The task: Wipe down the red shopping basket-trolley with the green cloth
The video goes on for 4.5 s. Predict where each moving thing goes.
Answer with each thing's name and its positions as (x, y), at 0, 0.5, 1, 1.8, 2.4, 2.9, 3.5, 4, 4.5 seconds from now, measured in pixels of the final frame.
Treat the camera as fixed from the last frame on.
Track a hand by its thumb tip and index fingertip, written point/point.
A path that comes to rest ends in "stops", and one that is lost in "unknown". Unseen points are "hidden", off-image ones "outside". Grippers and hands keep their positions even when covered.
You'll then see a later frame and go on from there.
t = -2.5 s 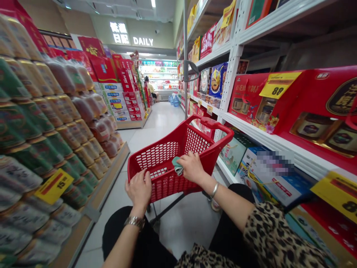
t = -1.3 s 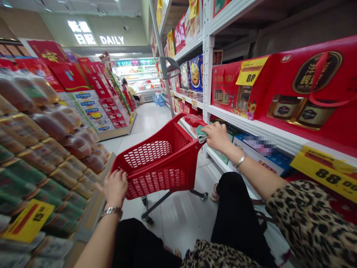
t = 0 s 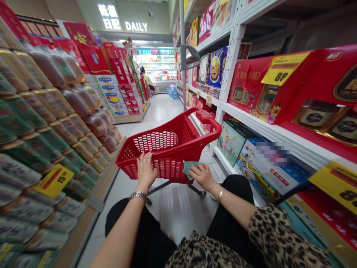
green cloth: (190, 168) (184, 164) (171, 168) (192, 154) (187, 173) (180, 183) (181, 183) (169, 185) (191, 183)
right hand: (192, 170)/(187, 171) (186, 168)/(181, 168) (174, 173)/(168, 173) (198, 159)/(191, 155) (190, 176)/(185, 174) (181, 186)/(178, 187) (182, 188)/(182, 190) (171, 192)/(171, 194) (192, 189)/(192, 191)

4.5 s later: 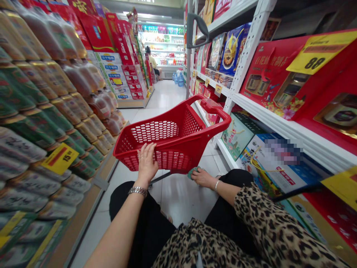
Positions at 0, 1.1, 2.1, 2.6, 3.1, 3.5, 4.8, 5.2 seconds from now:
red shopping basket-trolley: (168, 139) (154, 142) (160, 140) (174, 136) (186, 132) (185, 137) hidden hidden
green cloth: (192, 173) (188, 139) (177, 144) (163, 147) (185, 145) (209, 129) (168, 135) (200, 128)
left hand: (153, 160)/(156, 144) (134, 156)/(135, 147) (154, 156)/(148, 140) unknown
right hand: (193, 178)/(192, 180) (194, 145)/(184, 142) (185, 149)/(176, 142) (165, 156)/(161, 150) (193, 152)/(184, 145) (219, 136)/(207, 128) (174, 143)/(163, 138) (207, 136)/(196, 127)

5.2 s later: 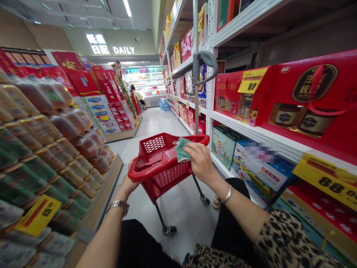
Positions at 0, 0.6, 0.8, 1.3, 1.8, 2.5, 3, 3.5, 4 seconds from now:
green cloth: (183, 149) (189, 134) (190, 135) (190, 135) (172, 152) (181, 157) (162, 172) (141, 184) (143, 192)
right hand: (191, 155)/(180, 149) (197, 137)/(189, 133) (197, 138)/(190, 134) (196, 138)/(189, 134) (182, 157)/(170, 150) (190, 162)/(177, 160) (173, 177)/(158, 179) (149, 186)/(137, 188) (146, 196)/(144, 195)

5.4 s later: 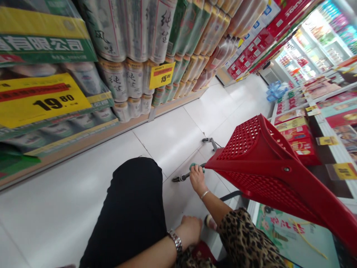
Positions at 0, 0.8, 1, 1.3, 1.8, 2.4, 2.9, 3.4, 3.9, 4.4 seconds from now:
green cloth: (194, 167) (235, 161) (215, 163) (208, 169) (237, 177) (216, 165) (221, 172) (217, 171) (220, 172) (220, 173)
left hand: (197, 241)/(199, 227) (189, 233)/(194, 222) (190, 235)/(195, 224) (191, 235)/(195, 225) (190, 235)/(194, 226) (189, 234)/(194, 223) (191, 232)/(194, 223) (187, 231)/(190, 225) (187, 232)/(190, 225) (179, 225)/(182, 218)
right hand: (192, 174)/(190, 173) (237, 173)/(233, 161) (216, 173)/(211, 165) (210, 176)/(205, 169) (240, 190)/(233, 179) (218, 176)/(212, 167) (223, 180)/(217, 173) (222, 181)/(216, 171) (226, 180)/(219, 171) (225, 181)/(219, 170)

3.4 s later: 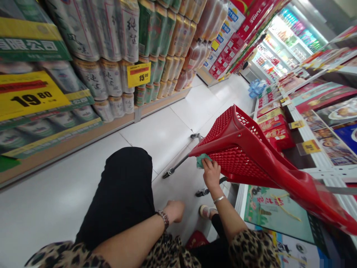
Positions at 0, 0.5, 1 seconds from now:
left hand: (177, 217)/(181, 213) (177, 219)/(180, 213) (169, 214)/(172, 209)

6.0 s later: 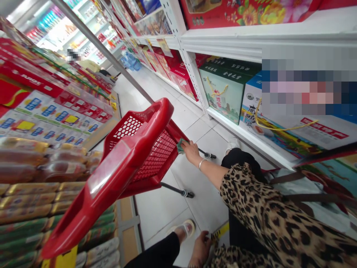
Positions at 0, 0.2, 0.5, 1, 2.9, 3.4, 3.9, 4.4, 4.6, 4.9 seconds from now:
red shopping basket-trolley: (142, 153) (142, 153) (142, 153) (142, 153) (142, 153) (142, 153) (142, 153) (130, 162) (130, 164) (128, 165)
green cloth: (181, 146) (179, 150) (179, 145) (170, 159) (188, 146) (183, 125) (187, 141) (175, 132) (177, 141) (170, 154)
right hand: (183, 147)/(179, 148) (184, 151)/(180, 153) (184, 146)/(180, 148) (171, 161)/(169, 163) (190, 146)/(187, 148) (182, 128)/(176, 118) (185, 143)/(183, 140) (177, 137)/(170, 126) (180, 145)/(172, 140) (174, 161)/(164, 154)

